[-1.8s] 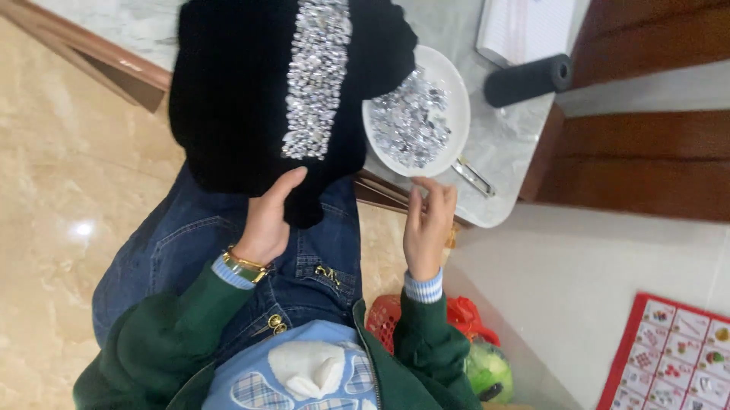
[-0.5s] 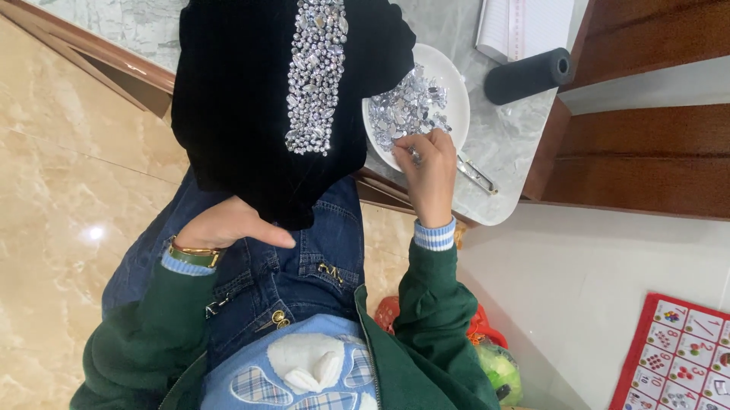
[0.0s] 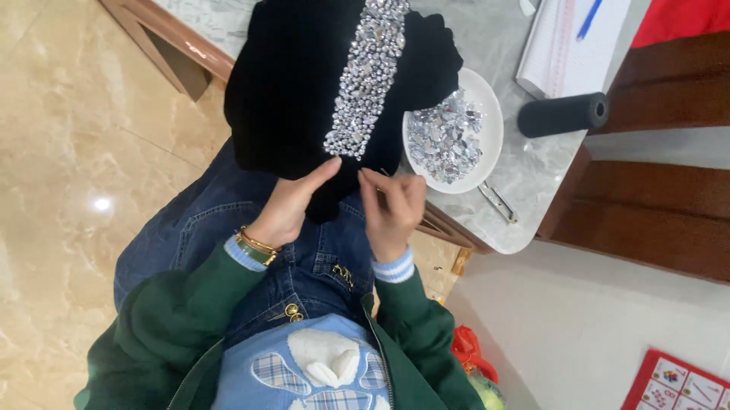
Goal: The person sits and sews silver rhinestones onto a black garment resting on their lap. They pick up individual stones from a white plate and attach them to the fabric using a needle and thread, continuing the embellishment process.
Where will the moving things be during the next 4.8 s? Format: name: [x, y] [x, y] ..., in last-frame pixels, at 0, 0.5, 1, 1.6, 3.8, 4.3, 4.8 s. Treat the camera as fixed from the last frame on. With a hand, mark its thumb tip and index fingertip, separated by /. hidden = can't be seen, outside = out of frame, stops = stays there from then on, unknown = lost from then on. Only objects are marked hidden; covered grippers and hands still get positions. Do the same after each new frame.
sewing needle with thread: [383, 173] [364, 178] [351, 172] [352, 173] hidden hidden hidden
left hand: [343, 163]/[330, 142] [346, 165]/[329, 147] [346, 171]/[329, 153] [346, 170]/[334, 158] [347, 164]/[331, 143] stops
right hand: [367, 170]/[368, 170] [372, 186]/[372, 168] [361, 178]/[358, 175] [359, 174]/[358, 170] unknown

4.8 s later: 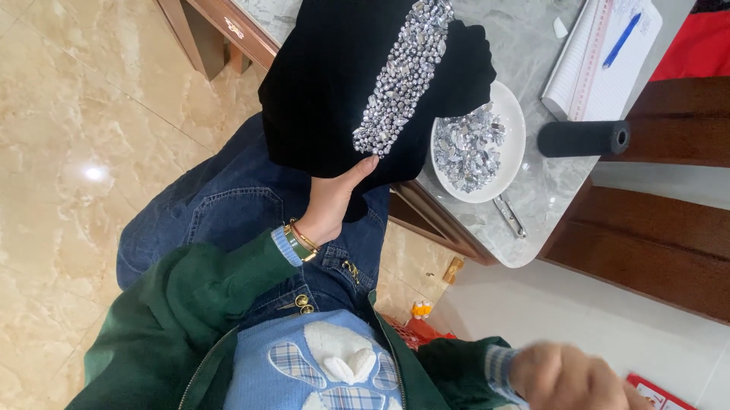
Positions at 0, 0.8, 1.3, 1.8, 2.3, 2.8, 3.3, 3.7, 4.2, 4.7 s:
left hand: [373, 162]/[360, 138] [373, 164]/[357, 143] [380, 159]/[360, 141] [378, 168]/[361, 154] [370, 161]/[353, 138] [372, 162]/[342, 136] [370, 166]/[340, 137] [374, 173]/[343, 139] [372, 171]/[346, 141] [373, 169]/[351, 139]
right hand: outside [403, 148]/[400, 153] [410, 143]/[408, 145] [419, 152]/[416, 151] [402, 144]/[397, 148] [397, 144]/[395, 146] [392, 145]/[392, 150] [386, 146]/[388, 148] [382, 147]/[380, 147] [383, 149]/[379, 145]

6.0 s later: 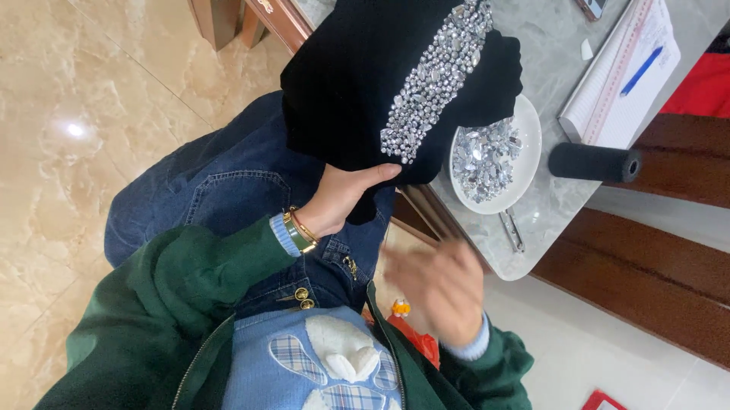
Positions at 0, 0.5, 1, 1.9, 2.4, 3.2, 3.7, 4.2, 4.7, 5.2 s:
left hand: [402, 169]/[379, 138] [405, 171]/[369, 133] [408, 166]/[378, 134] [405, 170]/[385, 141] [404, 171]/[387, 152] [402, 168]/[375, 136] [389, 172]/[371, 141] [382, 169]/[375, 144] [404, 179]/[375, 143] [405, 178]/[375, 142]

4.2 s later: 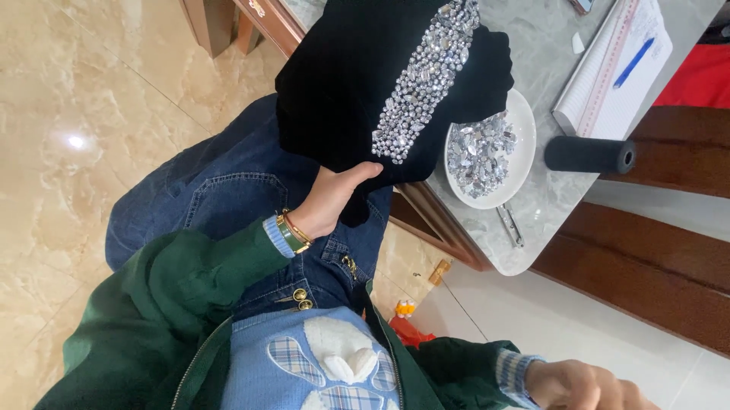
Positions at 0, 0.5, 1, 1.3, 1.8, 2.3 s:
left hand: [378, 167]/[371, 143] [401, 176]/[372, 143] [402, 175]/[372, 141] [398, 174]/[367, 142] [394, 170]/[372, 141] [384, 171]/[353, 140]

